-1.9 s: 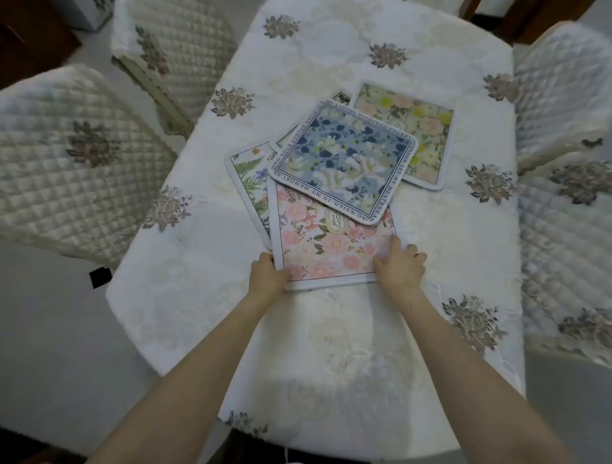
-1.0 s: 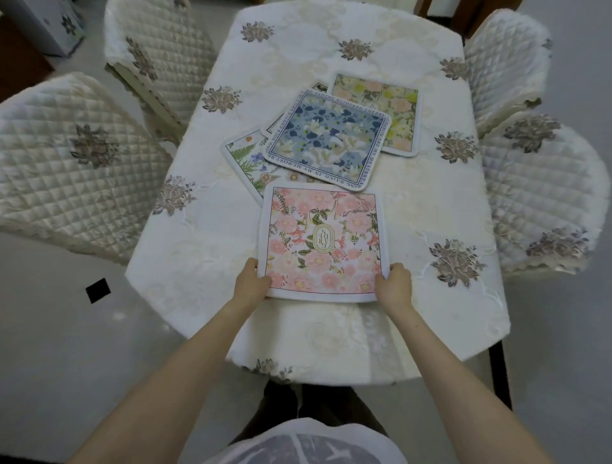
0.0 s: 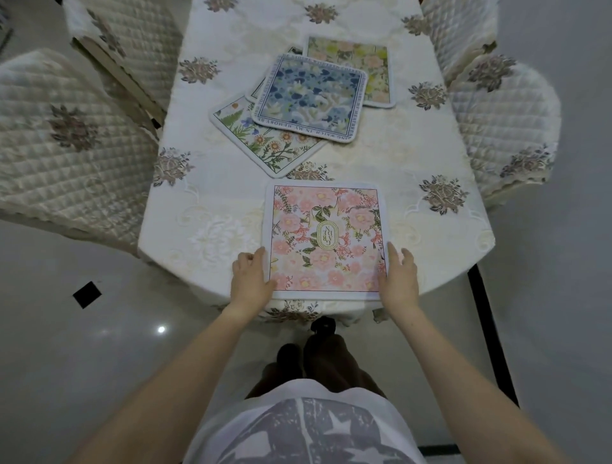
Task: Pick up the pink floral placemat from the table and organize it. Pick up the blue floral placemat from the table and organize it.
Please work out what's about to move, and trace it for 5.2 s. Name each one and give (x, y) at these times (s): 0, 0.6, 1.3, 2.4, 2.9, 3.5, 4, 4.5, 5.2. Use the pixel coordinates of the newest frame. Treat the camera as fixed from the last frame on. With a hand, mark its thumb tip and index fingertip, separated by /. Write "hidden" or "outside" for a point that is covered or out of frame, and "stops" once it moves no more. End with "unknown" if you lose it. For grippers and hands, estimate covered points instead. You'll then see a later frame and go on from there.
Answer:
wildflower placemat with BEAUTIFUL lettering: (268, 140) (268, 140) (259, 123) (289, 143) (319, 166) (327, 213) (325, 235) stops
left hand: (274, 280)/(262, 253) (284, 222)/(278, 202) (248, 163)/(251, 143) (263, 169)/(272, 157) (287, 206)/(301, 190) (286, 265)/(311, 241) (295, 299)/(315, 269) (282, 263)/(268, 247) (288, 229)/(268, 212)
right hand: (386, 276)/(390, 247) (349, 215)/(351, 193) (264, 169)/(270, 149) (338, 183)/(315, 164) (376, 216)/(358, 201) (391, 279)/(372, 258) (391, 304)/(369, 277) (385, 265)/(384, 252) (376, 223)/(381, 206)

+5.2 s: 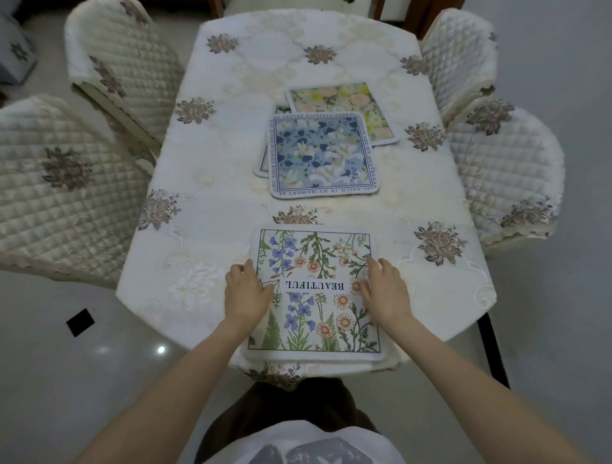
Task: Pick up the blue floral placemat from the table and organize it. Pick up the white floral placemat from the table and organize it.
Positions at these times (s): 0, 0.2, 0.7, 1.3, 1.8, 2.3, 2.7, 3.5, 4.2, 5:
blue floral placemat: (320, 153) (320, 153) (323, 160) (324, 163) (323, 173) (318, 210) (316, 239) (315, 255) (315, 283) (313, 284)
left hand: (270, 283)/(251, 263) (280, 242)/(262, 220) (301, 187)/(291, 162) (308, 193)/(311, 173) (305, 203)/(312, 188) (298, 252)/(302, 232) (296, 293)/(301, 266) (295, 320)/(300, 293) (287, 357)/(294, 326) (297, 333)/(294, 319)
right hand: (364, 279)/(370, 259) (354, 243)/(362, 220) (325, 193)/(330, 171) (319, 192)/(318, 174) (318, 206)/(315, 189) (328, 257)/(310, 229) (320, 295)/(308, 267) (342, 319)/(318, 294) (330, 359)/(320, 327) (327, 338)/(325, 315)

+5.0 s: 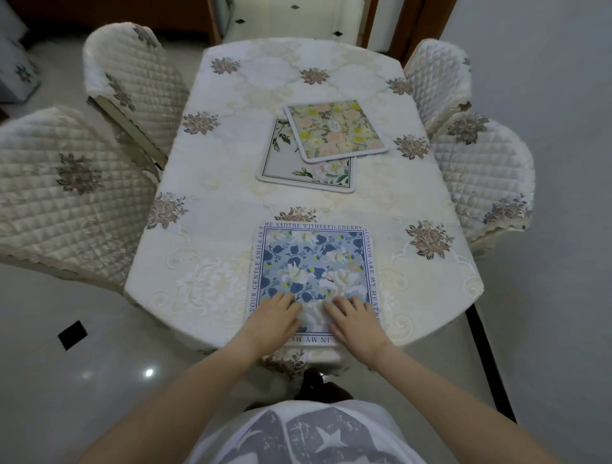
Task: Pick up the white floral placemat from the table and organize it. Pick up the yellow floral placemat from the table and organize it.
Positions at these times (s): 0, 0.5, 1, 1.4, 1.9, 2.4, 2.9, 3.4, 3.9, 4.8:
white floral placemat with black border: (298, 161) (298, 161) (298, 161) (299, 161) (302, 162) (304, 157) (306, 172) (310, 199) (321, 235) (316, 274)
left hand: (300, 318)/(298, 307) (302, 256)/(301, 244) (269, 193)/(269, 180) (264, 180)/(268, 165) (271, 174)/(276, 163) (263, 156)/(277, 148) (267, 183)/(275, 170) (275, 219)/(287, 208) (285, 276)/(298, 260) (276, 333)/(290, 312)
right hand: (329, 322)/(326, 302) (340, 252)/(339, 233) (295, 199)/(300, 183) (273, 183)/(279, 167) (285, 187)/(291, 174) (316, 172)/(308, 153) (315, 202)/(307, 175) (318, 230)/(311, 207) (332, 282)/(322, 256) (314, 344)/(316, 321)

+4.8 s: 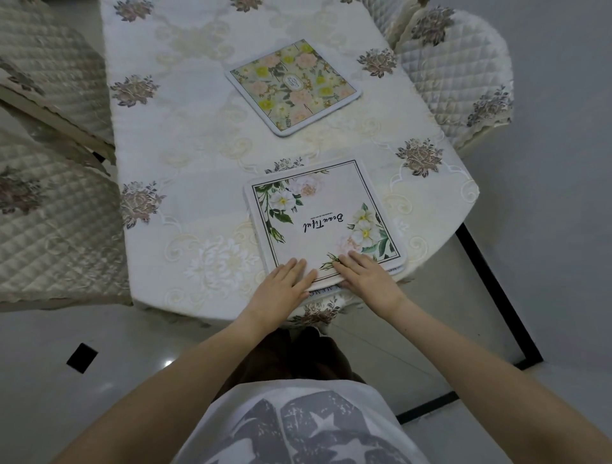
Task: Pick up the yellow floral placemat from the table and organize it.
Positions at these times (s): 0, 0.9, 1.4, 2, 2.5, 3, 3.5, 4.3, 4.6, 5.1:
yellow floral placemat: (293, 84) (293, 84) (293, 84) (293, 84) (293, 84) (293, 84) (293, 84) (294, 83) (301, 84) (326, 84)
left hand: (307, 289)/(313, 266) (347, 234)/(351, 216) (438, 228)/(439, 211) (450, 175)/(440, 158) (421, 97)/(404, 89) (390, 84)/(367, 85) (381, 65)/(356, 60) (356, 76)/(342, 79) (360, 85)/(343, 80) (365, 89)/(353, 75)
right hand: (346, 287)/(342, 266) (386, 247)/(400, 226) (478, 232)/(487, 211) (480, 171)/(476, 153) (450, 86)/(443, 69) (403, 50)/(390, 37) (377, 52)/(356, 36) (342, 62)/(328, 65) (356, 67)/(343, 68) (373, 77)/(363, 70)

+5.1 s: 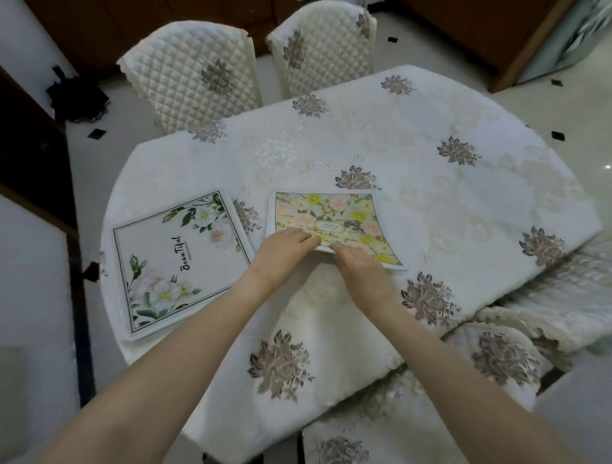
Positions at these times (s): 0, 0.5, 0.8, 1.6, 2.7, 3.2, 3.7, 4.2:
yellow floral placemat: (330, 226) (264, 247) (237, 257) (192, 232) (170, 249) (168, 248) (173, 247) (186, 254)
left hand: (302, 252)/(317, 236) (211, 266)/(230, 255) (173, 275)/(199, 262) (135, 227)/(155, 224) (100, 250)/(123, 245) (108, 248)/(125, 245) (182, 225)/(205, 213) (221, 210)/(236, 206)
right hand: (341, 268)/(334, 249) (250, 280)/(252, 262) (217, 294)/(217, 272) (171, 278)/(174, 250) (112, 302)/(130, 278) (114, 286)/(132, 282) (182, 251)/(212, 242) (231, 236)/(245, 242)

